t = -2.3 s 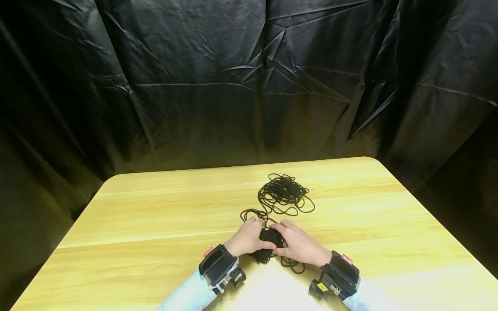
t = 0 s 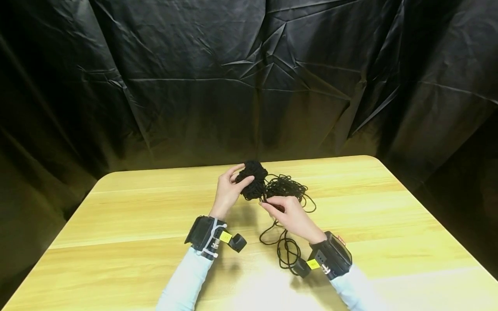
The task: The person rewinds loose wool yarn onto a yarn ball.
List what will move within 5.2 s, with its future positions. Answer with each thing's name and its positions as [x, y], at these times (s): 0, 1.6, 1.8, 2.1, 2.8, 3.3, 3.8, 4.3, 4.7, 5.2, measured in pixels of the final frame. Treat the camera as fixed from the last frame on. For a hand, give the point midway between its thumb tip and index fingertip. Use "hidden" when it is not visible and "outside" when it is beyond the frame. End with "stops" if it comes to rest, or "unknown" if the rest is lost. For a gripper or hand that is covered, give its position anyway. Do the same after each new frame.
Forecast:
black yarn ball: [251, 179] [219, 166] [220, 166] [235, 169] [259, 177] [257, 178] [265, 189] [271, 192] [269, 186] [261, 180]
loose black yarn pile: [286, 190] [332, 219] [336, 220] [339, 221] [339, 221] [340, 222] [353, 223] [358, 225] [349, 224] [342, 222]
left hand: [244, 170] [210, 158] [211, 159] [227, 162] [251, 170] [249, 173] [261, 175] [266, 184] [260, 179] [250, 174]
right hand: [256, 208] [409, 172] [415, 173] [339, 190] [258, 190] [250, 206] [259, 184] [263, 170] [267, 185] [260, 208]

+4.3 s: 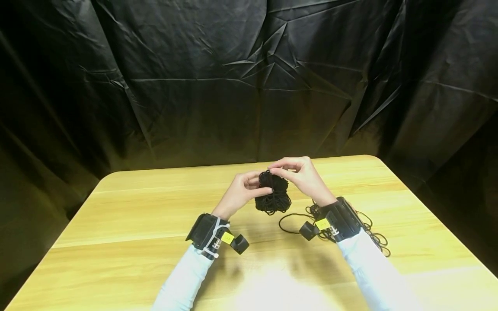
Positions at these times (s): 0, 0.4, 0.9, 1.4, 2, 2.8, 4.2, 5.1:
black yarn ball: [272, 192] [270, 185] [262, 180] [264, 184] [277, 199] [262, 179] [277, 199] [264, 176]
loose black yarn pile: [360, 225] [351, 223] [344, 221] [343, 217] [350, 218] [342, 220] [321, 228] [338, 219]
left hand: [268, 184] [261, 178] [252, 173] [258, 175] [270, 190] [250, 175] [266, 193] [250, 175]
right hand: [264, 170] [268, 185] [261, 207] [260, 194] [270, 171] [260, 204] [271, 173] [253, 212]

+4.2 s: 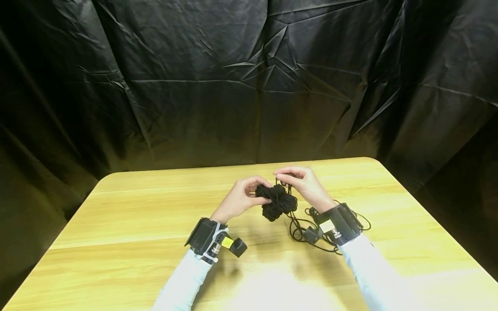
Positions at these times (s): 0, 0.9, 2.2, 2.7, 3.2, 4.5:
black yarn ball: [277, 200] [264, 178] [257, 177] [268, 182] [267, 189] [271, 188]
loose black yarn pile: [321, 230] [338, 221] hidden [339, 221] stops
left hand: [266, 195] [250, 176] [243, 176] [255, 175] [260, 186] [258, 187]
right hand: [271, 175] [252, 213] unknown

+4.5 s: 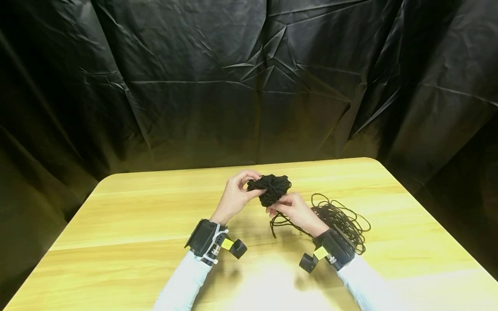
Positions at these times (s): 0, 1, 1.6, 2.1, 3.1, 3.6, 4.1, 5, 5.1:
black yarn ball: [271, 188] [264, 188] [272, 199] [275, 201] [261, 180] [267, 183] [270, 198] [250, 193] [246, 192]
loose black yarn pile: [337, 221] [321, 229] [318, 224] [311, 223] [337, 221] [318, 229] [314, 225] [330, 221] [333, 221]
left hand: [257, 187] [255, 184] [264, 193] [266, 196] [249, 180] [261, 181] [264, 191] [244, 187] [242, 184]
right hand: [262, 205] [267, 197] [269, 180] [273, 177] [256, 209] [266, 195] [267, 187] [308, 172] [318, 168]

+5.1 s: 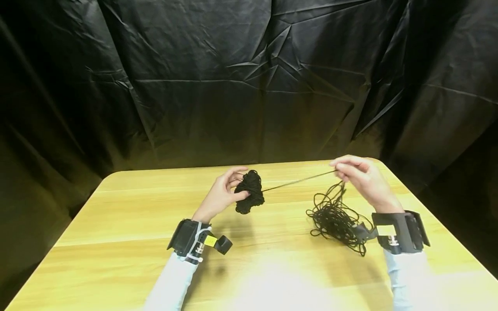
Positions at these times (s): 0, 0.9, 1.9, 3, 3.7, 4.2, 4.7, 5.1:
black yarn ball: [250, 191] [256, 183] [274, 203] [262, 182] [268, 191] [270, 203] [266, 210] [281, 222]
loose black yarn pile: [337, 220] [339, 221] [336, 217] [339, 220] [316, 225] [318, 221] [330, 222] [319, 223]
left hand: [245, 183] [249, 174] [269, 196] [252, 174] [261, 184] [265, 195] [262, 203] [276, 212]
right hand: [322, 168] [258, 208] [270, 178] [261, 206] [274, 179] [286, 168] [314, 154] [290, 161]

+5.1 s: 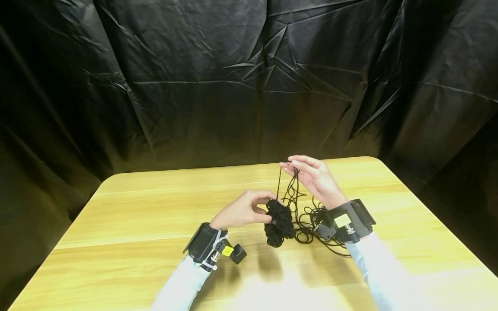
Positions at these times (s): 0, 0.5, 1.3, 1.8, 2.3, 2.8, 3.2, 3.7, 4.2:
black yarn ball: [279, 222] [266, 190] [269, 189] [260, 180] [265, 192] [274, 202] [270, 192] [259, 184] [260, 182]
loose black yarn pile: [316, 222] [317, 225] [330, 218] [335, 221] [318, 225] [315, 226] [333, 219] stops
left hand: [273, 212] [255, 182] [257, 181] [250, 174] [256, 183] [264, 192] [257, 185] [246, 178] [246, 177]
right hand: [287, 161] [274, 193] [258, 194] [257, 211] [270, 185] [270, 178] [267, 195] [265, 222] [265, 216]

